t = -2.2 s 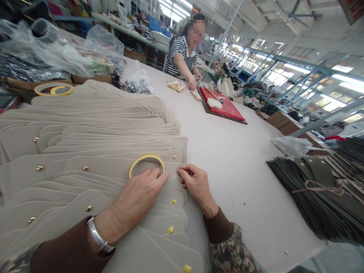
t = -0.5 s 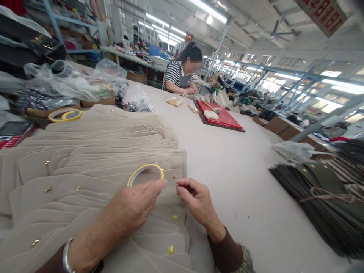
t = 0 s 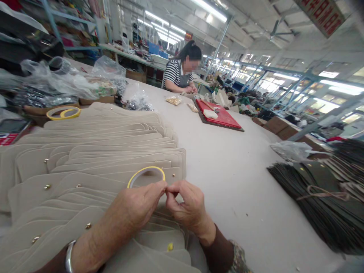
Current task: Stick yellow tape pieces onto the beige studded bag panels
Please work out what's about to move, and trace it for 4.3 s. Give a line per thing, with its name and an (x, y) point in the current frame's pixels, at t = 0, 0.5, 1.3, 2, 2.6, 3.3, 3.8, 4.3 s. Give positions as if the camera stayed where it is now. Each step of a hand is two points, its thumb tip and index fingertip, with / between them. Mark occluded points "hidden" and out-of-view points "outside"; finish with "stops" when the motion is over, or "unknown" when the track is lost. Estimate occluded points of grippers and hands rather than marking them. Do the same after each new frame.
yellow tape roll: (147, 182) (147, 181) (140, 188) stops
left hand: (158, 193)/(164, 190) (158, 197)/(159, 201) (151, 202)/(155, 206) (154, 201)/(155, 205) (153, 200)/(155, 205) (152, 199)/(155, 205) stops
right hand: (170, 192)/(165, 197) (177, 186)/(176, 187) (177, 199)/(174, 203) (176, 199)/(174, 202) (178, 193)/(171, 195) (179, 194)/(177, 196) (178, 195)/(178, 201) (176, 197)/(176, 201)

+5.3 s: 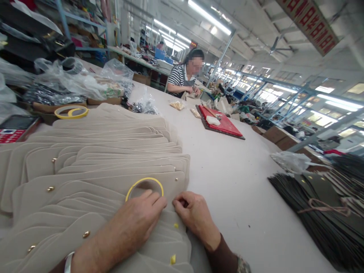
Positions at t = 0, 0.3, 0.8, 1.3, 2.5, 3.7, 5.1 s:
yellow tape roll: (144, 193) (150, 186) (152, 192) hidden (146, 187) (141, 189) (128, 186)
left hand: (154, 209)/(159, 215) (158, 202)/(170, 197) (165, 206)/(173, 187) unknown
right hand: (178, 203)/(175, 206) (176, 206)/(178, 217) (173, 204)/(166, 201) (173, 203)/(168, 206) (176, 191)/(174, 194) (175, 194)/(173, 198) (177, 177)/(179, 182)

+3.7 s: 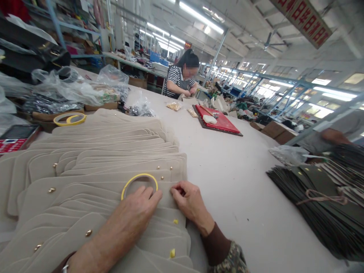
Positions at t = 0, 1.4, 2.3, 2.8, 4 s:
yellow tape roll: (140, 189) (128, 186) (150, 190) (152, 187) (147, 191)
left hand: (147, 201)/(155, 205) (134, 201)/(141, 207) (162, 202)/(170, 186) (161, 200)/(165, 206) (161, 203)/(161, 210)
right hand: (174, 192)/(172, 196) (176, 175)/(177, 181) (171, 201)/(165, 201) (174, 194)/(172, 197) (185, 194)/(186, 193)

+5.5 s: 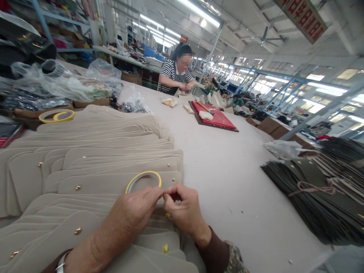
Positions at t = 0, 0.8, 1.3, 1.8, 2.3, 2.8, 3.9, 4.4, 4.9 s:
yellow tape roll: (143, 186) (140, 182) (136, 185) (136, 183) (139, 182) (144, 186) stops
left hand: (154, 200)/(161, 199) (148, 198)/(153, 201) (144, 195)/(150, 199) (150, 194)/(152, 200) (149, 192)/(151, 199) (160, 199)/(164, 184) (153, 199)/(154, 203) stops
right hand: (167, 196)/(164, 199) (174, 181)/(173, 185) (179, 180)/(179, 181) (172, 187)/(170, 191) (174, 174)/(173, 177) (164, 196)/(160, 194) (176, 191)/(176, 194) (174, 191)/(173, 193) (175, 191)/(173, 194)

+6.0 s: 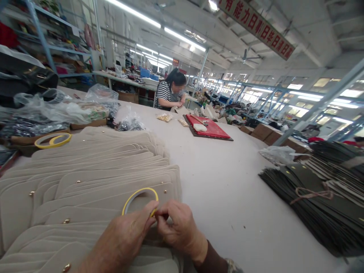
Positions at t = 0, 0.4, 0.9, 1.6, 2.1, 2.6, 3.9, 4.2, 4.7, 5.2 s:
yellow tape roll: (140, 204) (137, 206) (136, 201) (135, 203) (133, 200) (123, 194) (136, 196) (138, 200) (135, 202) (135, 202)
left hand: (151, 220)/(159, 207) (150, 216)/(153, 224) (143, 217)/(151, 219) (144, 215)/(149, 219) (146, 211)/(149, 218) (143, 199)/(144, 199) (147, 215)/(159, 199) (150, 214)/(156, 200) (150, 215)/(155, 217) (146, 215)/(149, 221)
right hand: (163, 214)/(156, 220) (162, 212)/(159, 216) (166, 193)/(166, 198) (169, 191)/(171, 195) (166, 189)/(171, 189) (169, 189)/(174, 188) (164, 207)/(157, 203) (160, 210)/(154, 212) (161, 206)/(159, 211) (168, 197)/(170, 200)

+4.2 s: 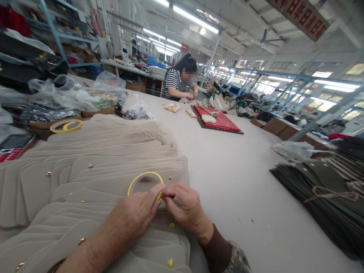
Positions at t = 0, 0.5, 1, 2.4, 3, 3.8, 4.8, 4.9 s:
yellow tape roll: (146, 187) (143, 188) (143, 188) (144, 195) (145, 193) (139, 192) (142, 189) (142, 189)
left hand: (158, 201)/(163, 188) (157, 202)/(163, 204) (153, 201)/(157, 207) (154, 208)/(159, 214) (159, 205)/(166, 189) (155, 203)/(156, 213) (151, 203)/(157, 206) (150, 203)/(157, 206)
right hand: (167, 197)/(161, 199) (168, 194)/(167, 198) (175, 186)/(177, 189) (172, 200)/(170, 203) (170, 203)/(164, 198) (166, 200)/(165, 206) (171, 187)/(167, 192) (171, 187)/(168, 190)

